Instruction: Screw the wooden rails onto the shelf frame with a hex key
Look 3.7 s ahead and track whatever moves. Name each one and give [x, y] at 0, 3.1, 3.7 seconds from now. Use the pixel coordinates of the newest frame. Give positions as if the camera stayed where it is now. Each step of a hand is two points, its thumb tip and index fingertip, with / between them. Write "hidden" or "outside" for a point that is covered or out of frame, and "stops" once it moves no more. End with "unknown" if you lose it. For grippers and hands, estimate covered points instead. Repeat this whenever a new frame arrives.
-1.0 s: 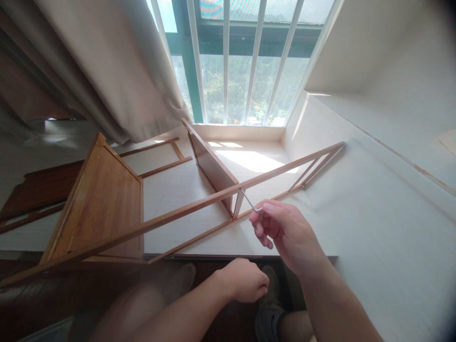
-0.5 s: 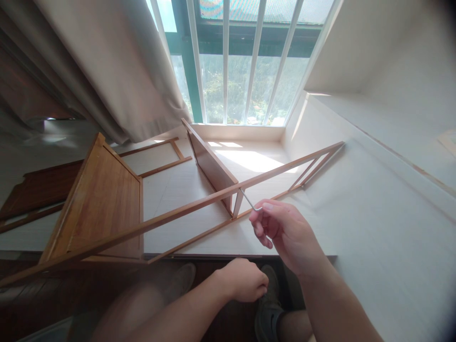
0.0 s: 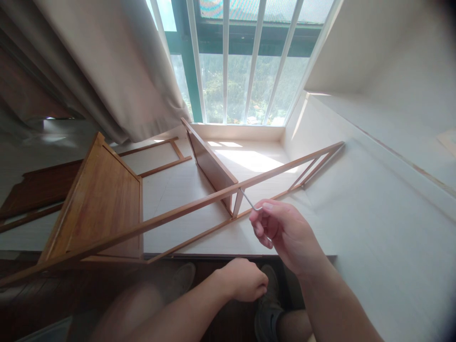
right hand: [263, 205]/[253, 219] [256, 214]/[265, 228] [257, 208]/[258, 222]

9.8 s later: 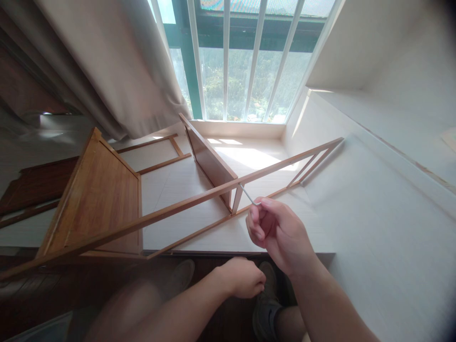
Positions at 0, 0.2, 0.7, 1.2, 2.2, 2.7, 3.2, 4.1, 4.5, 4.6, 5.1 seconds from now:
right hand: [263, 199]/[258, 217] [263, 199]/[256, 219] [259, 201]/[257, 226] [254, 201]/[255, 227] [256, 203]/[264, 225] [254, 204]/[267, 226] [252, 202]/[264, 223] [251, 197]/[254, 225] stops

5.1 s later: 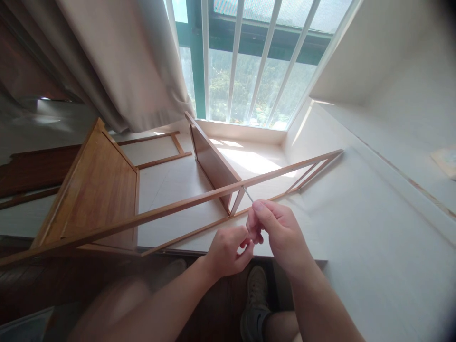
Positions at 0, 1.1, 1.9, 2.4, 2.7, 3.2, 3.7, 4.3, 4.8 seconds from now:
left hand: [250, 245]/[246, 249] [265, 297]/[258, 294] [256, 308]/[251, 305] stops
right hand: [255, 203]/[254, 229] [260, 202]/[253, 227] [262, 201]/[256, 227] [261, 202]/[257, 227] [261, 202]/[258, 227] [261, 203]/[258, 230] [259, 204]/[262, 229] [259, 206]/[265, 231] [258, 206]/[265, 232]

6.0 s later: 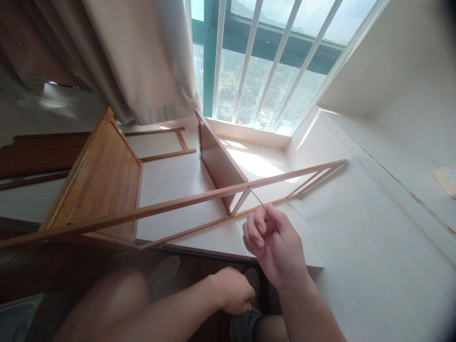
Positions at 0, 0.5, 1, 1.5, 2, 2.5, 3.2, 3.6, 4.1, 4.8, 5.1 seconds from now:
left hand: [250, 310]/[244, 306] [257, 298]/[250, 296] unknown
right hand: [268, 204]/[266, 232] [266, 206]/[263, 233] [256, 210]/[255, 236] [261, 208]/[264, 230] [261, 208]/[268, 229] [261, 206]/[259, 229] [264, 205]/[258, 228] [265, 204]/[258, 229] [264, 204]/[256, 228] stops

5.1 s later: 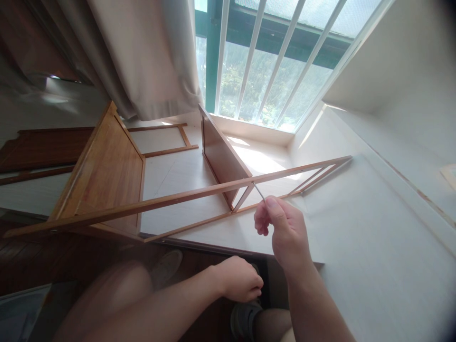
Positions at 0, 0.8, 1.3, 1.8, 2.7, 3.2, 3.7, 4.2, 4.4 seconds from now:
right hand: [269, 199]/[258, 221] [271, 197]/[258, 221] [272, 197]/[258, 219] [272, 198]/[258, 220] [271, 198]/[259, 219] [272, 197]/[260, 220] [274, 196]/[263, 219] [273, 199]/[266, 220] [273, 199]/[269, 220]

